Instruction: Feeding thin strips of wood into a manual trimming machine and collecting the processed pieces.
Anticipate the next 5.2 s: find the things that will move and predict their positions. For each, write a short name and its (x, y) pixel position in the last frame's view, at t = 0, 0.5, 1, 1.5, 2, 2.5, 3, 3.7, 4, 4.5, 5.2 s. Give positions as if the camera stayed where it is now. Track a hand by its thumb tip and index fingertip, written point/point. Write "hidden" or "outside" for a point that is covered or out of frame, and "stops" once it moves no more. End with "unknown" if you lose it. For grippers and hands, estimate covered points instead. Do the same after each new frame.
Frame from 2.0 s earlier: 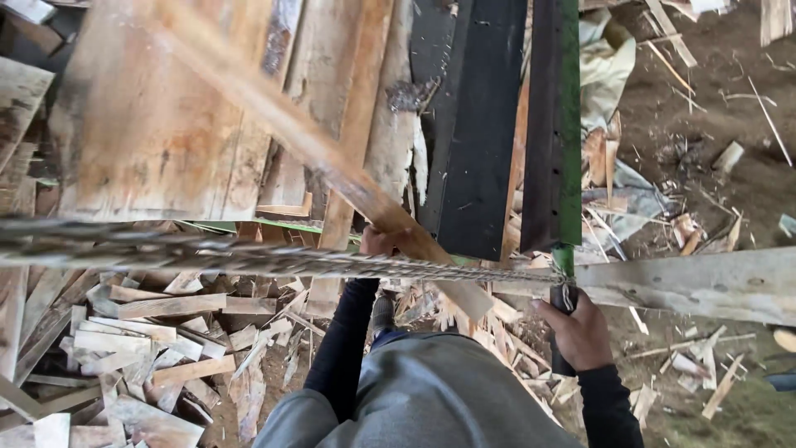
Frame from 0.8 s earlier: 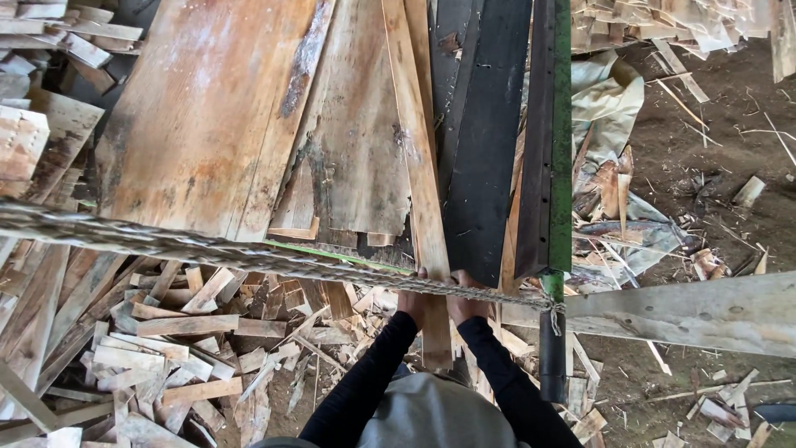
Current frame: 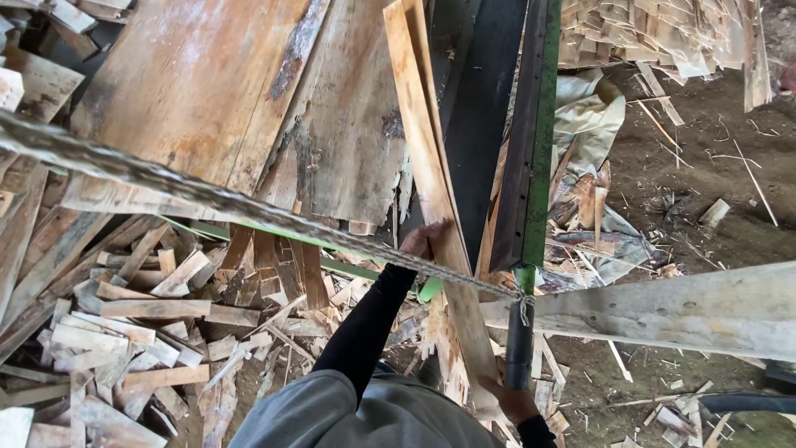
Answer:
pale wood strip: (442, 218) (326, 248) (315, 363) (301, 300) (312, 254) (312, 254) (312, 254) (312, 254) hidden hidden hidden
left hand: (441, 221)/(449, 229) (412, 318)/(416, 302) (353, 381)/(362, 380) (294, 303)/(295, 286) (389, 339)/(392, 319) (533, 380)/(542, 361) (498, 353)/(513, 349) (527, 307)/(524, 272) (534, 255)/(514, 230) (474, 307)/(485, 290) (511, 322)/(493, 315)
right hand: (479, 379)/(486, 360) (513, 386)/(518, 382) (482, 431)/(484, 408) (342, 387)/(360, 355) (413, 397)/(419, 388) (452, 379)/(452, 371) (476, 391)/(474, 389) (539, 368)/(533, 362) (599, 395)/(592, 388) (607, 348)/(597, 342) (532, 271)/(526, 267)

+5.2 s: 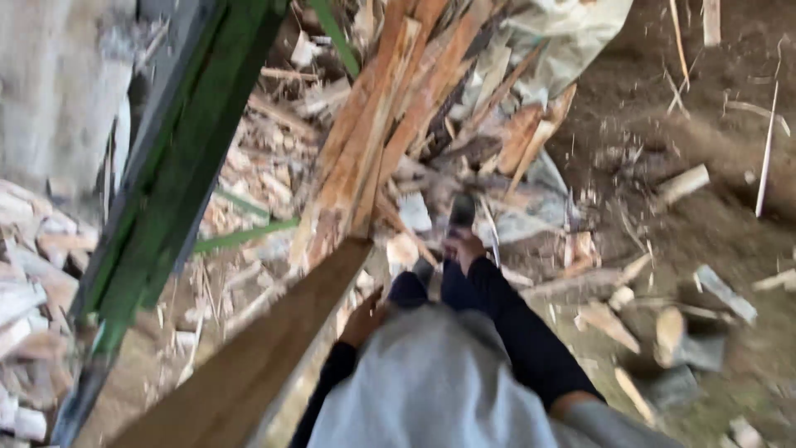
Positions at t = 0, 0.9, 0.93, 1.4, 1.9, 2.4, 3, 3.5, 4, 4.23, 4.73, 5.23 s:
bundle of orange-brown wood strips: (379, 118) (399, 120) (400, 120) (406, 116) (395, 114) (418, 110) (469, 124) (427, 166) (441, 122) (447, 96) (462, 11) (403, 13)
long narrow pale wood offcut: (383, 124) (383, 124) (383, 124) (403, 127) (378, 156) (406, 117) (476, 130) (436, 179) (458, 156) (451, 130) (422, 45) (332, 34)
left hand: (389, 311)/(382, 293) (373, 154)/(344, 146) (373, 153)/(343, 144) (374, 151)/(351, 151) (368, 147)/(357, 153) (392, 164)/(376, 152) (440, 187)/(421, 175) (379, 234)/(378, 231) (392, 233)/(386, 224) (352, 162)/(398, 163) outside outside
right hand: (450, 249)/(450, 239) (427, 169)/(439, 163) (426, 167)/(438, 163) (415, 159)/(417, 158) (388, 145)/(398, 131) (412, 146)/(419, 141) (468, 189)/(472, 183) (440, 217)/(440, 212) (458, 190)/(452, 180) (471, 131)/(485, 118) unknown

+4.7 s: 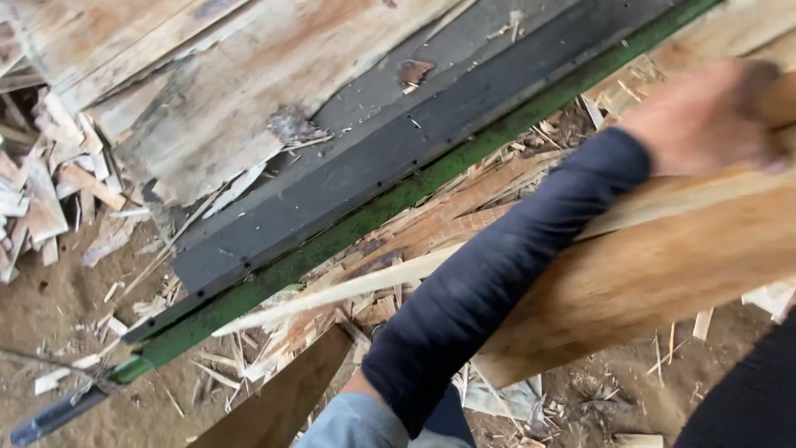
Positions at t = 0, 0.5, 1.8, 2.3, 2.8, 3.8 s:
bundle of orange-brown wood strips: (684, 236) (629, 195) (348, 104) stops
long narrow pale wood offcut: (609, 221) (540, 148) (459, 150) (697, 306) (655, 280) (655, 280)
speckled brown wood strip: (531, 218) (531, 218) (531, 218) (531, 218) (531, 218) (535, 192)
dark-stained pointed wood strip: (491, 209) (491, 209) (491, 209) (491, 209) (491, 209) (511, 191)
left hand: (773, 154)/(777, 69) (681, 129)/outside (506, 128)/(504, 123) (674, 318)/(671, 272) (454, 399)/(439, 361) (421, 406)/(400, 365)

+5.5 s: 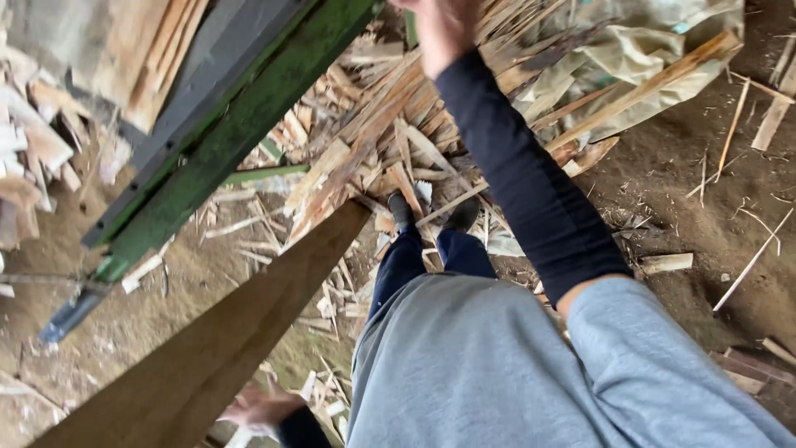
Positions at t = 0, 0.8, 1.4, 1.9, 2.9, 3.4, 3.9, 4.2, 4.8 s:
left hand: (226, 404)/(226, 388) (227, 364)/(225, 354) (312, 358)/(320, 339) (287, 359)/(288, 357) (240, 26)/outside outside outside (189, 162)/(210, 173) (139, 18)/(187, 15)

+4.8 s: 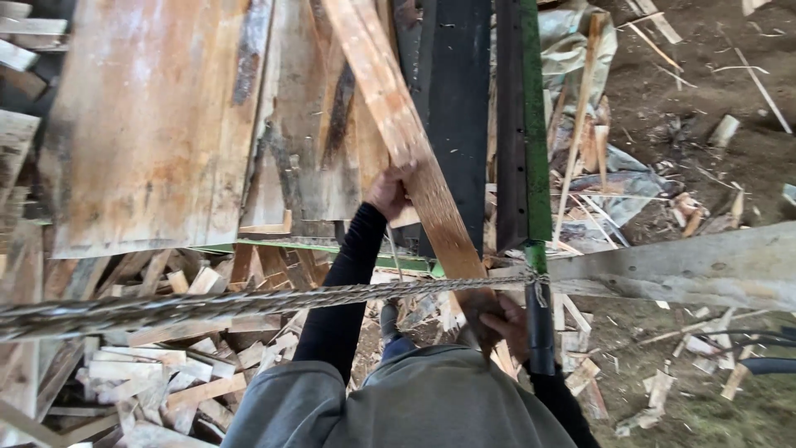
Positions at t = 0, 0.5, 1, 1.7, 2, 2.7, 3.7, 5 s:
green cutter blade arm with black handle: (525, 131) (517, 172) (501, 179) (501, 178) (470, 164) (470, 125) stops
speckled brown wood strip: (410, 156) (275, 202) (290, 187) (279, 185) (289, 211) (275, 249) (251, 258) hidden
left hand: (414, 164)/(418, 157) (312, 197)/(303, 181) (335, 181)/(330, 178) (331, 176)/(332, 171) (321, 209)/(328, 208) (344, 257)/(338, 253) (345, 282)/(337, 274) (390, 224)/(366, 192)
right hand: (483, 316)/(480, 297) (522, 307)/(524, 280) (504, 321)/(525, 306) (495, 320)/(513, 316) (513, 328)/(528, 330) (442, 346)/(444, 300) (450, 302)/(446, 284) (432, 326)/(433, 312)

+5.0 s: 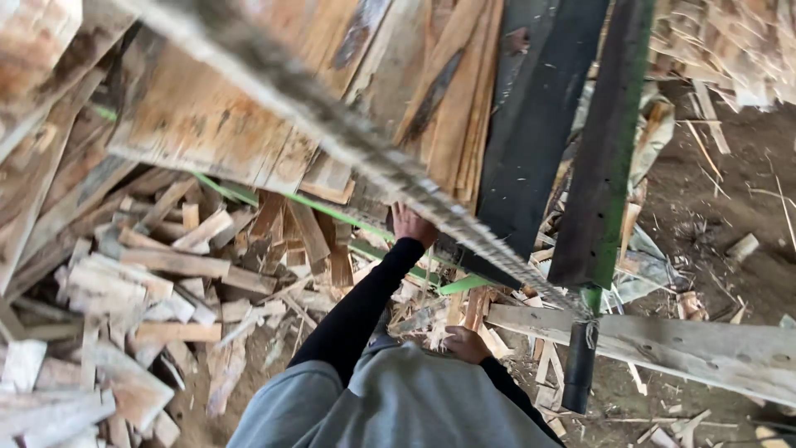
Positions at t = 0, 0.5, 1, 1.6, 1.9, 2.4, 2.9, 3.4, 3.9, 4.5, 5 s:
green cutter blade arm with black handle: (609, 156) (609, 156) (609, 156) (609, 156) (609, 156) (609, 156) (609, 156) (609, 156) (628, 213) (574, 224) (620, 173)
dark-stained pointed wood strip: (442, 68) (442, 68) (464, 120) (424, 164) (392, 173) (370, 253) (380, 253) (309, 202) (349, 160) (340, 170) (250, 237)
left hand: (441, 230)/(428, 194) (451, 193)/(428, 164) (433, 243)/(437, 236) (416, 196)/(409, 198) (352, 212)/(355, 213) (224, 402)/(232, 395) (302, 284)/(307, 277) (259, 193)/(249, 193) (322, 143)/(309, 136) (316, 156)/(312, 154) (263, 239)/(253, 241)
right hand: (444, 341)/(446, 328) (476, 352)/(477, 345) (490, 309)/(477, 302) (415, 302)/(413, 285) (403, 297)/(403, 287) (393, 246)/(385, 251) (379, 276)/(367, 268) (624, 331)/(573, 317) (558, 351)/(587, 333) (514, 349)/(536, 336) (553, 303)/(561, 285)

